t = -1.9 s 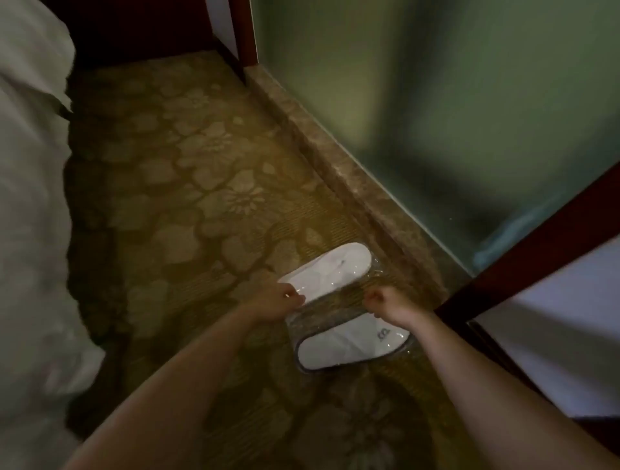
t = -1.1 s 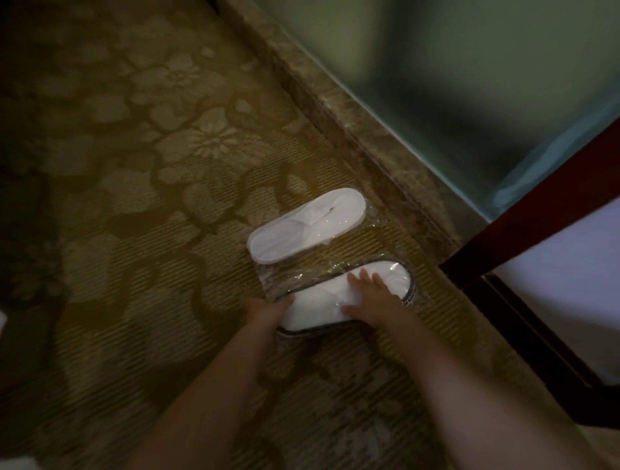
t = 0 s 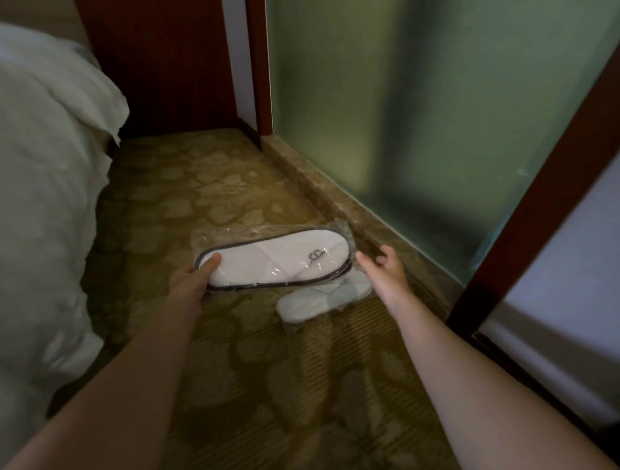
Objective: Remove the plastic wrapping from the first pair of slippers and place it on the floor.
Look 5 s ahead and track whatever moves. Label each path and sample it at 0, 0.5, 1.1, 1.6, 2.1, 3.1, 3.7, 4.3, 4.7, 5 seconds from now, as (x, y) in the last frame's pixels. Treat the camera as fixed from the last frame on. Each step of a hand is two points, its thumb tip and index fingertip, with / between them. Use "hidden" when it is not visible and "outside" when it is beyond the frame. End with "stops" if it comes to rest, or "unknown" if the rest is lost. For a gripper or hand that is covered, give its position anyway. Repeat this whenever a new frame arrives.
white slipper with dark trim: (274, 260) (287, 266) (258, 227) (219, 236) (217, 245) (232, 236) (225, 244) (249, 240) (244, 246) (255, 256)
white slipper with dark trim: hidden hidden hidden hidden (227, 264) (247, 272) (245, 274) (262, 271) (261, 281) (267, 282)
clear plastic wrapper: (272, 256) (288, 263) (259, 227) (220, 236) (220, 245) (237, 239) (230, 246) (255, 243) (248, 246) (249, 254)
left hand: (221, 256)/(208, 265) (225, 259)/(213, 272) (286, 227)/(284, 241) (253, 238)/(229, 247) (248, 244)/(223, 256) (251, 247)/(238, 253) (247, 248)/(233, 255) (259, 247)/(258, 254) (229, 239)/(243, 252) (216, 248)/(217, 259)
right hand: (356, 252)/(380, 245) (367, 256)/(361, 265) (320, 240)/(324, 240) (291, 253)/(312, 237) (326, 249)/(328, 260) (335, 263)/(335, 277) (323, 267)/(313, 264) (307, 257)/(305, 258) (309, 264)/(308, 256) (320, 260)/(321, 259)

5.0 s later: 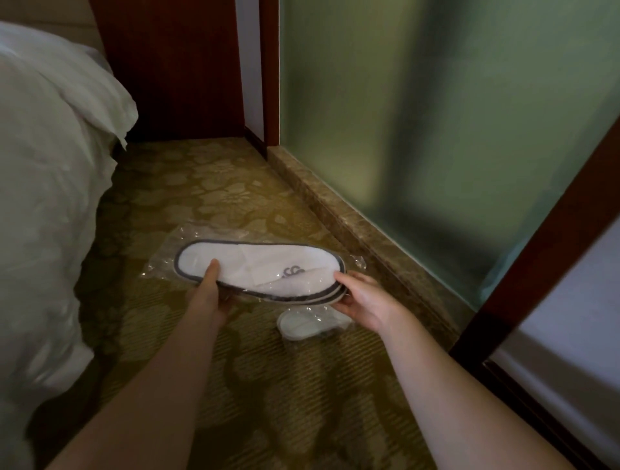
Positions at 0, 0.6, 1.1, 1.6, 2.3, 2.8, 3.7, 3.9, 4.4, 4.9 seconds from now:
white slipper with dark trim: (261, 268) (303, 259) (388, 260) (428, 235) (458, 274) (435, 289) (295, 294) (282, 286) (250, 300) (241, 321)
white slipper with dark trim: (271, 296) (316, 287) (377, 279) (386, 261) (403, 286) (395, 303) (306, 315) (298, 306) (266, 263) (247, 269)
clear plastic wrapper: (254, 265) (277, 259) (213, 274) (262, 302) (353, 382) (345, 366) stops
left hand: (219, 258)/(219, 269) (225, 266)/(242, 269) (195, 290)/(199, 287) (247, 303)/(263, 299) (350, 384)/(350, 380) (387, 350)/(410, 371) (247, 275)/(240, 284) (238, 278)/(231, 283) (209, 300)/(205, 293) (172, 283)/(173, 286)
right hand: (329, 276)/(329, 274) (377, 257)/(370, 266) (443, 288)/(439, 299) (430, 267)/(441, 275) (451, 294)/(457, 298) (452, 309)/(457, 312) (374, 287)/(371, 280) (375, 267)/(361, 272) (333, 277)/(339, 280) (330, 299)/(330, 296)

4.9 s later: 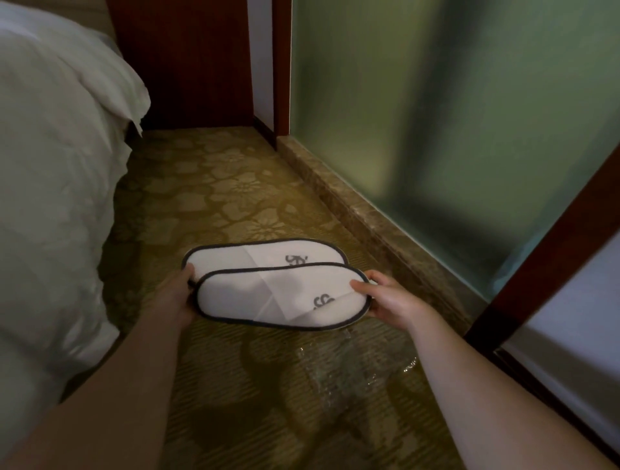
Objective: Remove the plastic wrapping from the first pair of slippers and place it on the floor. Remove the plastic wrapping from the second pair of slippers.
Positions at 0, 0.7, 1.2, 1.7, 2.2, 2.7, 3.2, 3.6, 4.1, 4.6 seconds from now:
white slipper with dark trim: (283, 296) (233, 351) (193, 361) (184, 368) (183, 368) (226, 359) stops
white slipper with dark trim: (265, 255) (214, 294) (200, 327) (194, 339) (196, 337) (179, 344) stops
white slipper with folded strap: (337, 301) (337, 301) (337, 301) (337, 301) (337, 301) (337, 301) (339, 296) (341, 285) (354, 238) (341, 237)
clear plastic wrapper: (339, 302) (339, 302) (339, 302) (339, 302) (339, 302) (339, 302) (341, 298) (342, 288) (352, 240) (343, 241)
left hand: (195, 265)/(195, 269) (165, 316)/(161, 309) (147, 346)/(145, 342) (148, 365)/(133, 366) (172, 353)/(133, 349) (272, 314)/(254, 309) (316, 319)/(294, 316) (305, 294)/(306, 299) (313, 227)/(318, 226) (268, 250)/(282, 244)
right hand: (348, 284)/(348, 282) (304, 314)/(307, 316) (276, 340)/(277, 344) (268, 354)/(274, 359) (265, 353)/(274, 348) (314, 324)/(310, 328) (394, 339)/(389, 336) (389, 330)/(388, 334) (379, 295)/(368, 309) (409, 245)/(407, 253)

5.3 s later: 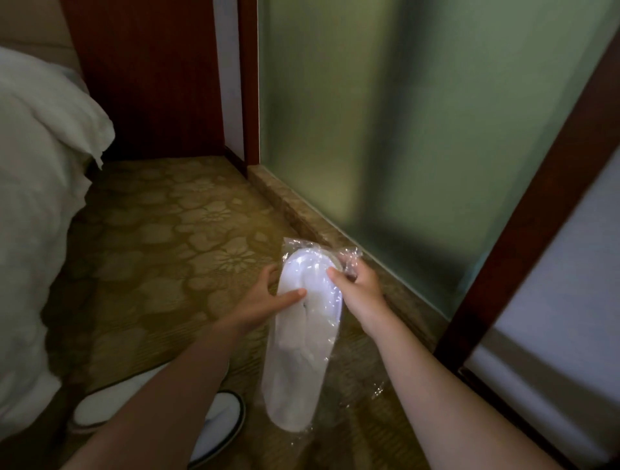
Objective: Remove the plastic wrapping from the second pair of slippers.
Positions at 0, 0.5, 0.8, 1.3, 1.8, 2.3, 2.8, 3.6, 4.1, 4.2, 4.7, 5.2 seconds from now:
white slipper with folded strap: (303, 334) (267, 355) (243, 363) (251, 370) (265, 368) (252, 378) (256, 385) (256, 390) (288, 324) (302, 318) (313, 296) (330, 291)
clear plastic wrapper: (305, 332) (269, 352) (246, 361) (256, 366) (271, 363) (258, 373) (262, 378) (261, 386) (285, 328) (299, 323) (310, 299) (323, 296)
left hand: (302, 291)/(281, 268) (281, 281)/(281, 283) (270, 285)/(265, 295) (289, 303)/(280, 317) (302, 307)/(298, 314) (292, 321)/(280, 320) (295, 334)/(286, 331) (293, 348)/(286, 345) (271, 311)/(244, 300) (274, 308)/(230, 301) (249, 292)/(242, 300) (257, 288)/(253, 285)
right hand: (327, 268)/(332, 257) (322, 277)/(335, 236) (313, 292)/(306, 270) (343, 262)/(335, 271) (379, 284)/(373, 286) (342, 272)/(325, 275) (357, 290)/(348, 282) (317, 324)/(315, 324) (356, 274)/(352, 277) (370, 275)/(366, 276) (372, 285)/(375, 286) (391, 280)/(393, 282)

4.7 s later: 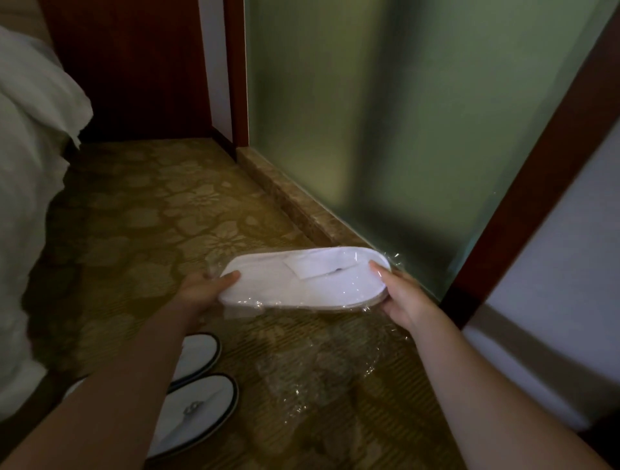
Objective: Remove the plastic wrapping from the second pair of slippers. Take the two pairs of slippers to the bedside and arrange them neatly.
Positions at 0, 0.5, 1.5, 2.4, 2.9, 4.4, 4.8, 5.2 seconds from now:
white slipper with folded strap: (305, 278) (323, 273) (388, 284) (355, 298) (325, 357) (294, 368) (239, 222) outside
white slipper with flower logo: hidden hidden (384, 304) (354, 321) (275, 363) (202, 385) (31, 215) outside
clear plastic wrapper: (302, 281) (316, 278) (236, 292) (301, 319) (283, 202) stops
left hand: (239, 275)/(232, 283) (248, 271)/(243, 268) (171, 300)/(171, 309) (263, 291)/(241, 302) (320, 297)/(326, 316) (192, 334)/(164, 336) (9, 132)/(7, 170) outside
right hand: (365, 266)/(367, 268) (383, 261)/(385, 263) (442, 289)/(447, 303) (406, 292)/(408, 298) (363, 264)/(364, 271) (305, 344)/(308, 352) (251, 177)/(265, 215) outside/(54, 2)

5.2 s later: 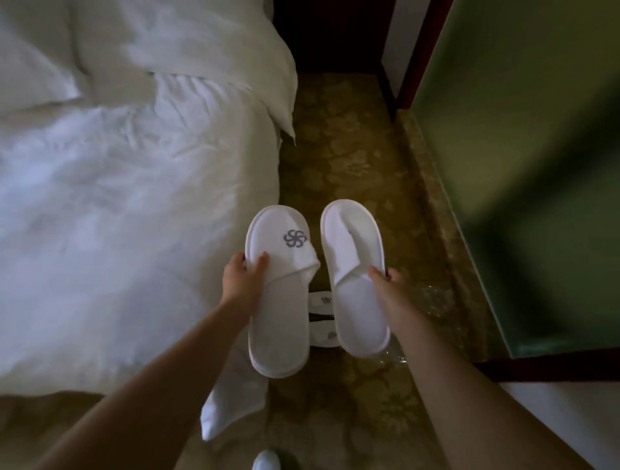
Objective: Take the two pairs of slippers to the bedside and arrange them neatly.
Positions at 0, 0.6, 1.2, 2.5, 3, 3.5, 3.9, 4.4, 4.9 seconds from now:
white slipper with folded strap: (355, 278) (243, 327) outside outside outside outside outside outside outside
white slipper with flower logo: (280, 291) (149, 377) outside outside outside outside outside outside outside
left hand: (263, 250)/(257, 253) (91, 347)/(100, 350) outside outside outside outside outside outside outside
right hand: (369, 267)/(370, 271) (252, 309)/(267, 292) outside outside outside outside outside outside outside

